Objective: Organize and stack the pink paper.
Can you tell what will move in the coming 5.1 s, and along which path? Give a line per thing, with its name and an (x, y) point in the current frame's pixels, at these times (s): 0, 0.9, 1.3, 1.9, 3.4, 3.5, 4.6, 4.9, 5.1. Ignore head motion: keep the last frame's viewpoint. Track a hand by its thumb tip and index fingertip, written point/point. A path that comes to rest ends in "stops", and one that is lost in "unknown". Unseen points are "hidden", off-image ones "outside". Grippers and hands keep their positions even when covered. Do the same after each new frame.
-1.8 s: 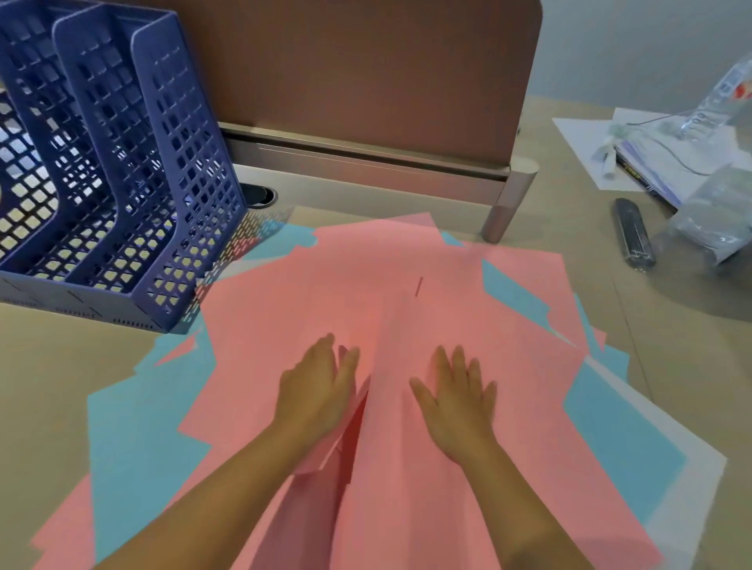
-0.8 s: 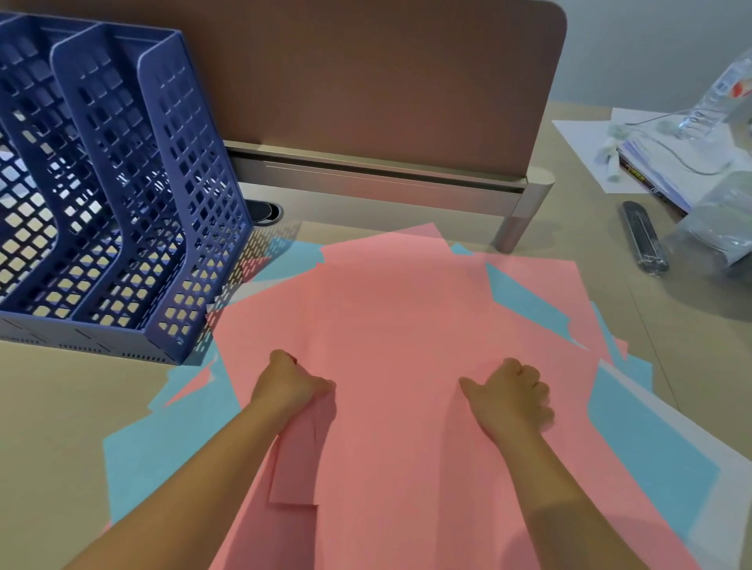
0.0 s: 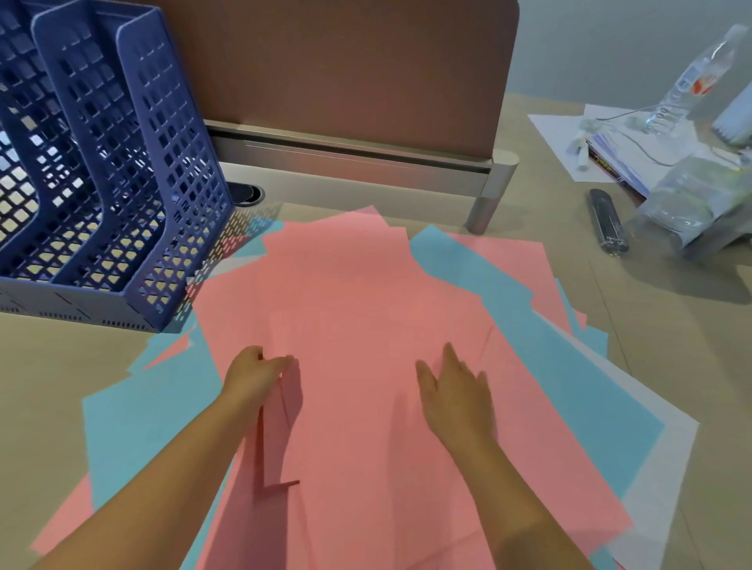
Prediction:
stack of pink paper sheets: (358, 394) (334, 378) (327, 366) (360, 384) (346, 367) (340, 366) (325, 192) outside (303, 119)
left hand: (291, 357)/(273, 356) (267, 365)/(248, 373) (246, 347)/(221, 355) (271, 358)/(258, 356) (285, 326)/(254, 298) (273, 324)/(237, 301) (214, 163)/(216, 155) (198, 37)/outside (220, 93)/(180, 31)
right hand: (423, 360)/(450, 339) (424, 324)/(435, 308) (408, 330)/(420, 329) (477, 352)/(491, 369) (407, 336)/(425, 305) (400, 332)/(417, 305) (395, 222)/(391, 207) (391, 98)/(403, 77) (383, 133)/(412, 81)

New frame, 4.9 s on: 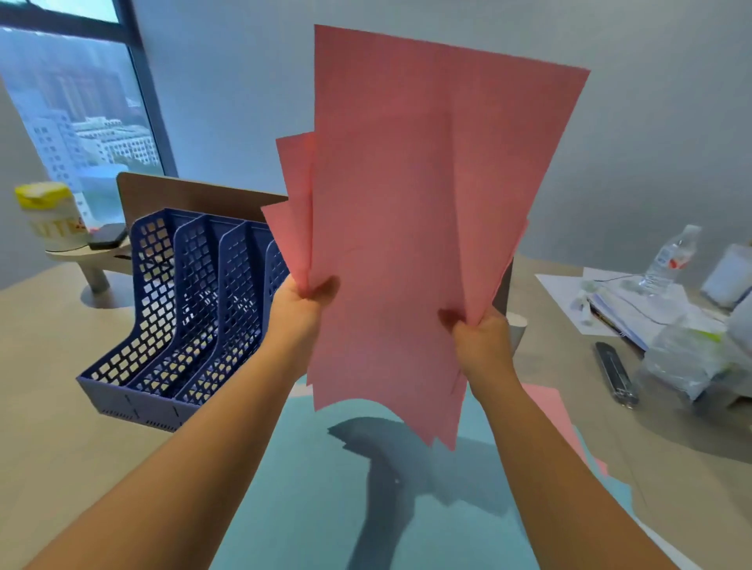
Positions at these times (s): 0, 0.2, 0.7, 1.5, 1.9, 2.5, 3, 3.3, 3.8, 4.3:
stack of pink paper sheets: (394, 253) (384, 313) (374, 333) (358, 346) (362, 347) (387, 331) (381, 346) (275, 362) (4, 383) outside
left hand: (339, 279)/(329, 256) (340, 300)/(324, 269) (329, 329)/(327, 305) (321, 334)/(317, 312) (321, 333)/(321, 321) (348, 356)/(337, 335) (318, 387)/(321, 375) (195, 395)/(199, 384) outside outside
right hand: (438, 307)/(444, 291) (432, 324)/(449, 292) (417, 338)/(417, 323) (424, 307)/(423, 276) (407, 316)/(417, 319) (416, 363)/(422, 353) (422, 388)/(419, 374) (343, 364)/(340, 358) (105, 346)/(91, 342) (22, 363)/(9, 359)

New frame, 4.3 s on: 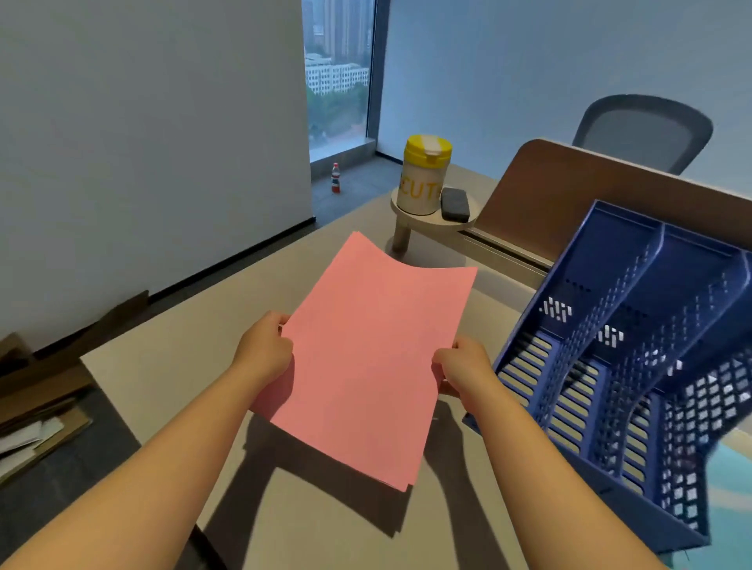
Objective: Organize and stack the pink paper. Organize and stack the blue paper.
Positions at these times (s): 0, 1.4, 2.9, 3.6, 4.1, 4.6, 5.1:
stack of pink paper sheets: (367, 353) (387, 283) hidden hidden hidden hidden outside
stack of blue paper sheets: (731, 505) (731, 505) outside outside outside outside outside
left hand: (278, 339)/(289, 319) (387, 284)/(391, 270) outside outside outside outside outside
right hand: (438, 361)/(431, 354) (464, 314)/(478, 309) outside outside outside outside outside

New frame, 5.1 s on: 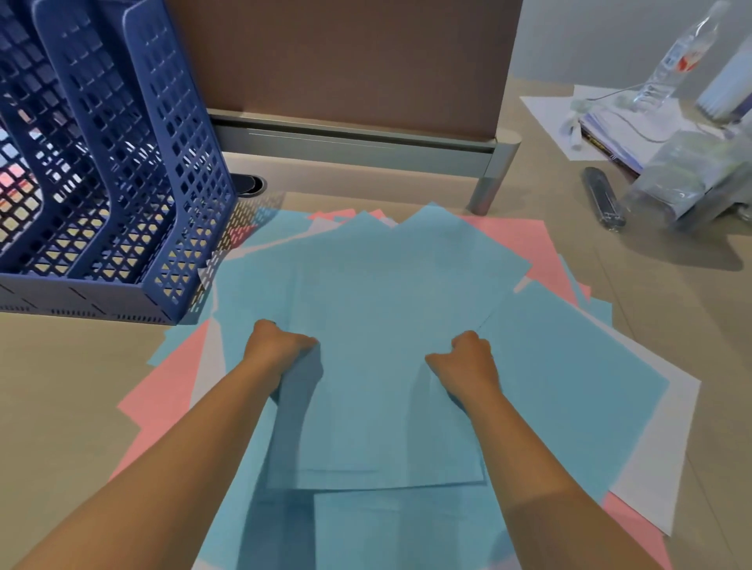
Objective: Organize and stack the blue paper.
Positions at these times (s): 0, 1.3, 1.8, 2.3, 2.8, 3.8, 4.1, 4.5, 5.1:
stack of blue paper sheets: (376, 370) (338, 374) (336, 347) (321, 344) (297, 362) (312, 387) (331, 367) (324, 341) (410, 363)
left hand: (314, 338)/(285, 334) (256, 350)/(227, 341) (239, 308)/(209, 309) (232, 299)/(220, 312) (235, 330)/(216, 330) (216, 336)/(222, 315) (268, 324)/(262, 304) (274, 306)/(246, 285) (346, 315)/(330, 316)
right hand: (432, 356)/(445, 355) (419, 333)/(425, 325) (438, 332)/(458, 325) (417, 312)/(420, 304) (365, 314)/(373, 302) (438, 335)/(439, 342) (426, 302)/(412, 315) (392, 306)/(393, 280) (515, 327)/(511, 329)

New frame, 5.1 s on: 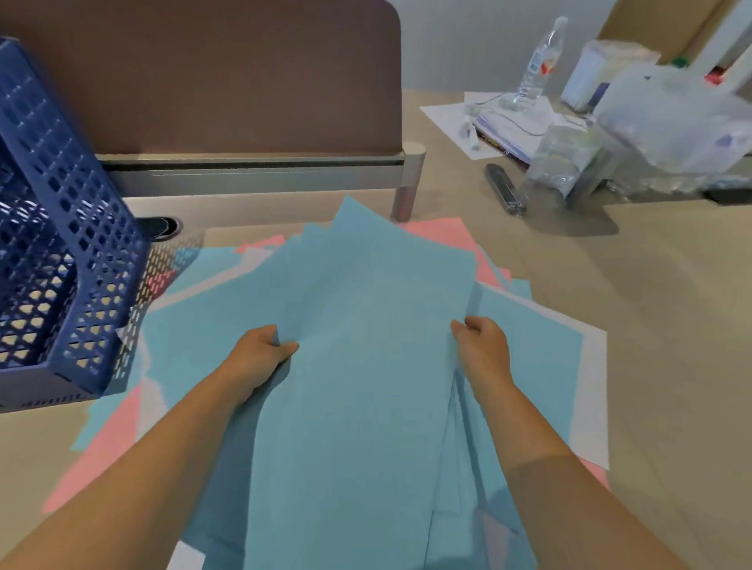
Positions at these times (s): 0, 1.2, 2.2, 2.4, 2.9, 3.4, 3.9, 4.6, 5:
stack of blue paper sheets: (364, 376) (330, 387) (279, 391) (269, 383) (262, 391) (260, 412) (240, 434) (255, 319) (204, 120)
left hand: (293, 343)/(275, 348) (272, 364)/(236, 360) (182, 377)/(172, 375) (168, 364)/(164, 354) (160, 370)/(149, 383) (172, 404)/(148, 414) (149, 433)/(127, 451) (170, 339)/(166, 324) (113, 188)/(93, 144)
right hand: (452, 321)/(449, 323) (410, 344)/(411, 330) (368, 316)/(367, 316) (380, 304)/(386, 313) (367, 315)/(366, 328) (314, 370)/(304, 353) (299, 370)/(300, 353) (331, 301)/(319, 283) (308, 175)/(308, 155)

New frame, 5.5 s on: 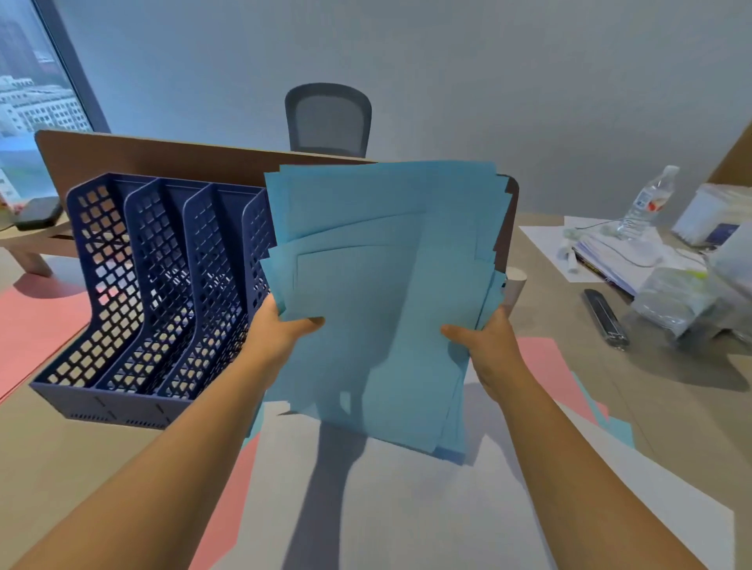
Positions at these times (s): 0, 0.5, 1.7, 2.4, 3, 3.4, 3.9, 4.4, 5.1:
stack of blue paper sheets: (378, 306) (378, 270) (386, 267) (372, 304) (366, 315) (378, 304) (372, 308) (381, 321) (381, 324)
left hand: (323, 314)/(311, 286) (315, 285)/(306, 254) (337, 305)/(332, 281) (321, 281)/(315, 251) (322, 312)/(316, 289) (331, 317)/(326, 294) (324, 296)/(319, 274) (328, 296)/(325, 274) (332, 320)/(327, 296)
right hand: (433, 322)/(457, 290) (444, 281)/(456, 255) (434, 308)/(438, 289) (424, 293)/(431, 269) (415, 320)/(418, 309) (421, 308)/(427, 295) (419, 305)/(426, 288) (430, 297)/(436, 283) (428, 329)/(435, 312)

